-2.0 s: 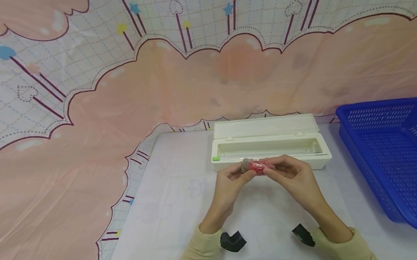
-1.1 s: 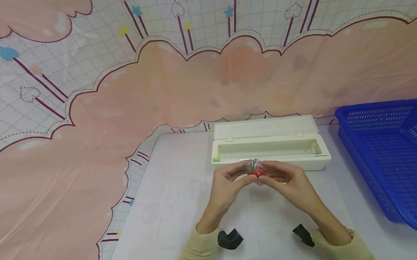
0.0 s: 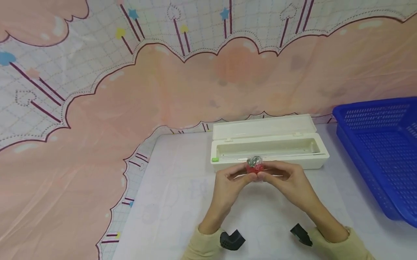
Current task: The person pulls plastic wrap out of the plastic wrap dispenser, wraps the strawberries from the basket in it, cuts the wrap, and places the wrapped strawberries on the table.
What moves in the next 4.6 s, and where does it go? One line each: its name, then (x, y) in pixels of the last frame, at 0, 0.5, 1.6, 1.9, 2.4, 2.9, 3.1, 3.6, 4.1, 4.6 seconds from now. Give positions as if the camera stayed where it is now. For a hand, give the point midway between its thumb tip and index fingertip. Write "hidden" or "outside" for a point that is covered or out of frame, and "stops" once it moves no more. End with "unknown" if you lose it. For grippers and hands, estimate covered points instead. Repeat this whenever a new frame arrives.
strawberry wrapped in plastic: (255, 166) (252, 167) (207, 175) (200, 177) (193, 180) (190, 181) stops
left hand: (251, 170) (246, 171) (204, 176) (195, 178) (188, 178) (185, 179) (185, 179) (182, 176) (183, 167) (202, 158)
right hand: (254, 170) (251, 171) (271, 172) (277, 172) (282, 174) (287, 176) (288, 176) (290, 176) (292, 172) (292, 159)

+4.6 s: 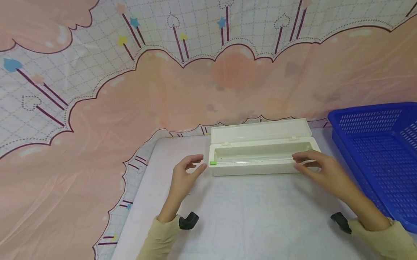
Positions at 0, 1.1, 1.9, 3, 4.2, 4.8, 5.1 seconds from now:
left hand: (201, 160) (232, 159) (234, 162) (228, 155) (224, 156) (217, 152) (218, 150)
right hand: (288, 162) (280, 151) (281, 153) (283, 150) (291, 149) stops

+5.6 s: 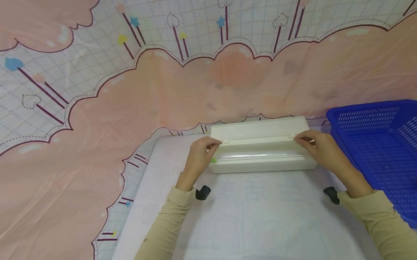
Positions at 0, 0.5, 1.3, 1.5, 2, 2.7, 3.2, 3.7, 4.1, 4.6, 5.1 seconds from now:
clear plastic wrap sheet: (258, 147) (258, 145) (258, 143) (258, 143) (258, 141) (258, 138) (259, 137) (260, 136) stops
left hand: (215, 144) (212, 142) (211, 137) (211, 136) (209, 134) (207, 131) (204, 129) (201, 127) (199, 126) (195, 125) (194, 128)
right hand: (291, 140) (292, 135) (295, 133) (295, 132) (297, 130) (301, 125) (305, 123) (312, 117) (317, 113) (324, 108) (326, 110)

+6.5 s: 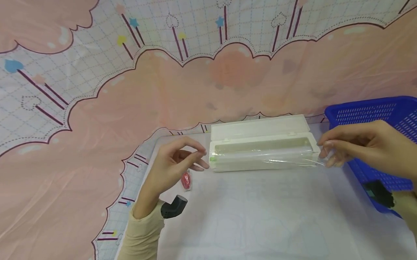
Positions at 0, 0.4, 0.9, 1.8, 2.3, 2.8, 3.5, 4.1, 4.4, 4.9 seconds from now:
clear plastic wrap sheet: (265, 158) (265, 176) (266, 186) (265, 194) (266, 193) (266, 194) (266, 197) (266, 199) stops
left hand: (199, 156) (208, 174) (217, 192) (224, 208) (226, 209) (226, 209) (225, 213) (226, 220) (227, 222) (229, 225)
right hand: (320, 145) (313, 169) (306, 186) (298, 205) (298, 212) (298, 216) (302, 223) (294, 217) (296, 221) (300, 228)

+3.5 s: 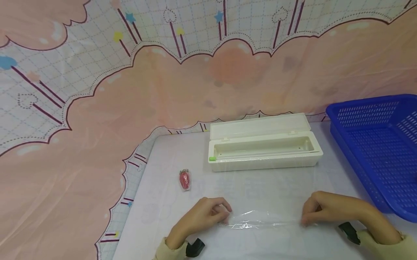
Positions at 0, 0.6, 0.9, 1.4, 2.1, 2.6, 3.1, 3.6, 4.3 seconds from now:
left hand: (224, 213) (226, 220) (226, 222) (228, 225) (227, 221) stops
right hand: (303, 224) (295, 217) (296, 221) (301, 228) (303, 232) (302, 232) (302, 221) (314, 202) (345, 181)

